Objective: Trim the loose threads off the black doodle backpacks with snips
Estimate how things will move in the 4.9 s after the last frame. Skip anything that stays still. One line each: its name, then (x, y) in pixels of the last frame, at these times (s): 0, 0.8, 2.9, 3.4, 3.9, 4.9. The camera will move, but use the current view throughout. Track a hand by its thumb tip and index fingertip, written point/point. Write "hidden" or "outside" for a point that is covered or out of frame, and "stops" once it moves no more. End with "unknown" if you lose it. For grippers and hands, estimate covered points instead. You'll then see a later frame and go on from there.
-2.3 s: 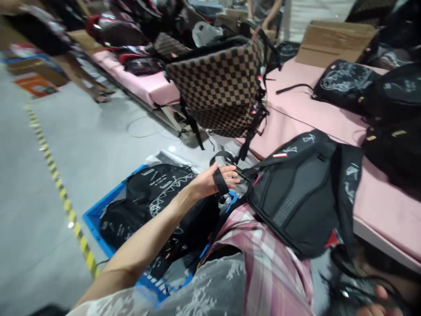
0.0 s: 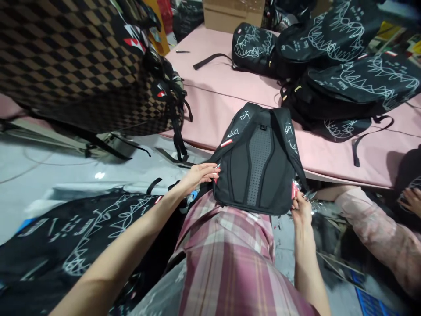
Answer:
black doodle backpack: (257, 160) (257, 159) (244, 165) (250, 158) (244, 164) (238, 167)
small black thread snips: (299, 195) (301, 197) (284, 192) (286, 159) (301, 162) (255, 155)
left hand: (214, 169)/(216, 166) (227, 177)/(223, 176) (217, 165)/(216, 163) (259, 126)/(262, 124) (245, 147)/(253, 145) (229, 149)/(241, 147)
right hand: (297, 192)/(299, 199) (296, 191)/(300, 199) (284, 192)/(284, 202) (278, 161)/(280, 160) (292, 160)/(293, 165) (261, 161)/(254, 152)

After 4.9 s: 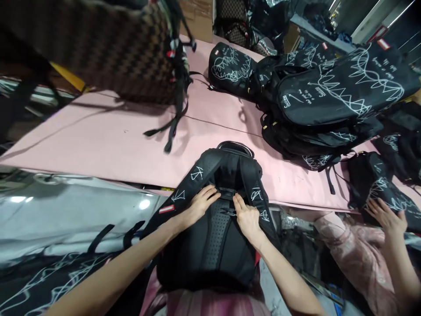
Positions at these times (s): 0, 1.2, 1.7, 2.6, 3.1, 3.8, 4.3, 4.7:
left hand: (204, 200)/(219, 195) (211, 197)/(224, 193) (210, 198)/(224, 192) (225, 184)/(225, 182) (221, 180)/(223, 182) (228, 184)/(229, 183) (222, 179)/(224, 182) (221, 179)/(223, 182)
right hand: (242, 210)/(234, 197) (229, 189)/(232, 188) (229, 187)/(233, 188) (236, 176)/(237, 178) (236, 184)/(236, 183) (236, 188)/(235, 186) (235, 184)/(235, 185) (229, 181)/(231, 182)

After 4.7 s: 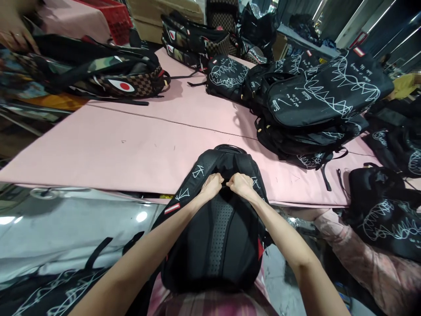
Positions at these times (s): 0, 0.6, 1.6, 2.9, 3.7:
black doodle backpack: (217, 223) (216, 222) (222, 219) (218, 220) (223, 210)
left hand: (220, 181)/(222, 184) (221, 197)/(210, 207) (229, 183)/(230, 186) (222, 184)/(226, 171) (208, 197)/(208, 206)
right hand: (228, 183)/(229, 184) (236, 187)/(236, 180) (245, 180)/(247, 175) (259, 184)/(265, 175) (238, 202)/(235, 204)

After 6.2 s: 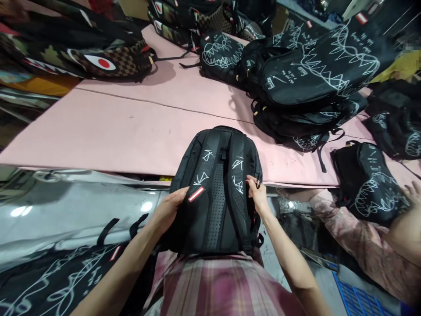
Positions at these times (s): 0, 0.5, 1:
small black thread snips: (258, 183) (265, 183) (268, 182)
right hand: (251, 179)/(248, 177) (261, 180)/(260, 174) (260, 180)/(261, 174)

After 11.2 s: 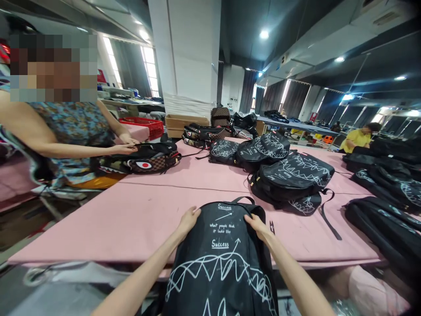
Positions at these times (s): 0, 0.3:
black doodle backpack: (222, 263) (212, 285)
left hand: (202, 207)/(200, 206) (176, 242)/(176, 235)
right hand: (246, 211)/(244, 212) (259, 255)/(258, 247)

